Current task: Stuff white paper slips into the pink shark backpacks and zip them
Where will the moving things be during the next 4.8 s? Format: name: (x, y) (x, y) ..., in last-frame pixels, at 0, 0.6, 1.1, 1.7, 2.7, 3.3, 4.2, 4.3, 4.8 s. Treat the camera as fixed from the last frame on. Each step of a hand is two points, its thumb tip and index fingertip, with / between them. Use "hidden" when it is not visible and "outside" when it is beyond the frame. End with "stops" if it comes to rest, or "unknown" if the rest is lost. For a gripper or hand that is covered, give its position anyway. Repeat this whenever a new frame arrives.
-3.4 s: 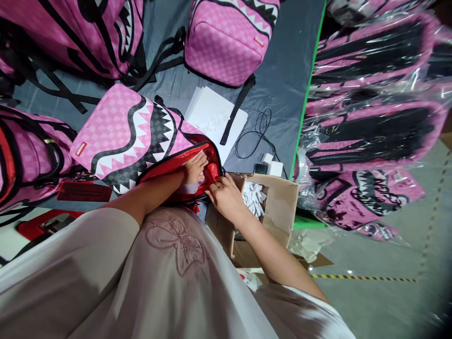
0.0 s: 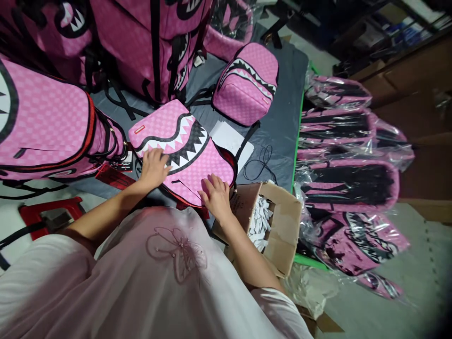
pink shark backpack: (182, 153) (182, 154) (182, 155) (182, 152) (181, 150) (181, 151) (177, 145) (170, 149) (126, 157)
left hand: (173, 169)/(171, 159) (178, 182)/(175, 182) (181, 185)/(180, 188) (200, 195)/(199, 193) (171, 168)/(179, 161) (178, 178)/(187, 163) (120, 109)/(129, 98) (115, 85)/(128, 57) (131, 87)/(146, 71)
right hand: (202, 190)/(203, 180) (216, 195)/(227, 184) unknown

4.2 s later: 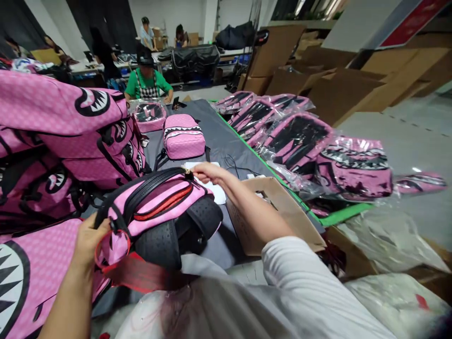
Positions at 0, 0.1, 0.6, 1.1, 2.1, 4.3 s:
pink shark backpack: (157, 215) (153, 222) (126, 250) (132, 225) (148, 209) (177, 121)
left hand: (110, 222)/(112, 212) (103, 214)/(104, 196) (111, 217)/(115, 204) (120, 206)/(126, 192) (112, 175)/(119, 182) (146, 182)/(136, 172)
right hand: (188, 171)/(200, 174) (183, 173)/(194, 177) (179, 195)/(188, 197) (152, 197)/(157, 199) (152, 199)/(157, 207) unknown

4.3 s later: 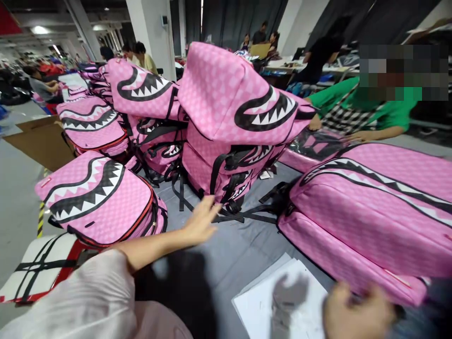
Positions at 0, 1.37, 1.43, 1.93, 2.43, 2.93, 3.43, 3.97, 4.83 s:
pink shark backpack: (95, 198) outside (160, 338) outside (206, 329) outside outside (224, 304) (222, 284)
left hand: (219, 228)/(222, 204) outside outside/(123, 332) outside (184, 332)/(180, 305) outside/(219, 323) (201, 298)/(207, 273) (209, 258)/(207, 244) (212, 248)/(207, 236)

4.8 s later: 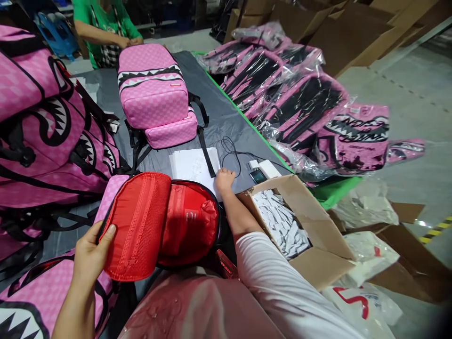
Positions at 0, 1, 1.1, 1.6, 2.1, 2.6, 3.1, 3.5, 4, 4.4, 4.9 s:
pink shark backpack: (155, 221) (157, 222) (156, 222) (155, 221) (150, 228) (126, 242) (122, 243) (125, 235) (129, 233) (133, 229) (143, 226)
thin white paper sheet: (194, 166) (196, 167) (195, 167) (195, 167) (209, 170) (198, 236) (180, 260) (194, 246) (197, 245) (199, 246) (204, 256)
left hand: (117, 225)/(114, 222) (118, 222)/(115, 219) (118, 221)/(115, 219) (116, 222)/(115, 219) (108, 228)/(110, 225) (106, 234)/(114, 226) (105, 232)/(113, 225) (105, 232)/(112, 227) (107, 230)/(113, 228) (110, 228)/(114, 223) (165, 236)/(167, 229)
right hand: (220, 174)/(219, 174) (220, 173)/(218, 175) (220, 173)/(218, 173) (217, 168)/(218, 168) (221, 153)/(217, 154) (180, 231)/(177, 226) (170, 225)/(170, 225) (199, 242)/(196, 224) (198, 246)/(191, 226) (192, 218)/(189, 210) (201, 211)/(198, 206)

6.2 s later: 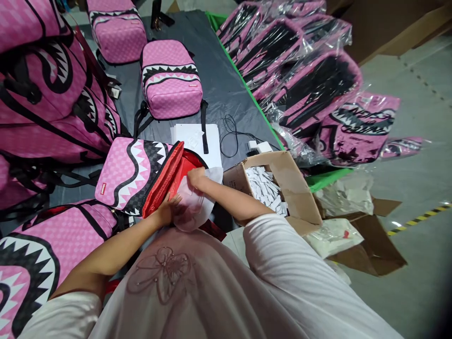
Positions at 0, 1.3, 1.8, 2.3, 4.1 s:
pink shark backpack: (150, 177) hidden (152, 172) (143, 176) (140, 174)
thin white paper sheet: (197, 198) (199, 188) (191, 183) (197, 183) (191, 180)

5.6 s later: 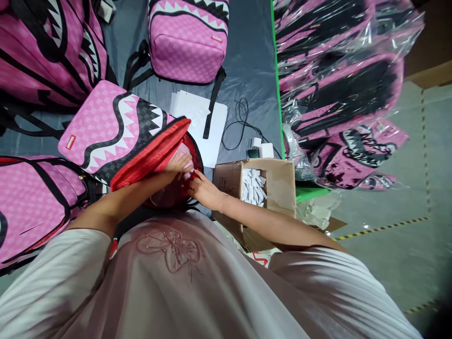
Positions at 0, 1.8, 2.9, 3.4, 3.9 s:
pink shark backpack: (127, 141) (141, 161) (138, 171) (136, 169) (132, 175)
right hand: (190, 191)/(189, 193) (209, 177)/(203, 172) (188, 183)/(188, 169) (190, 163)/(195, 151) (112, 186)/(101, 166)

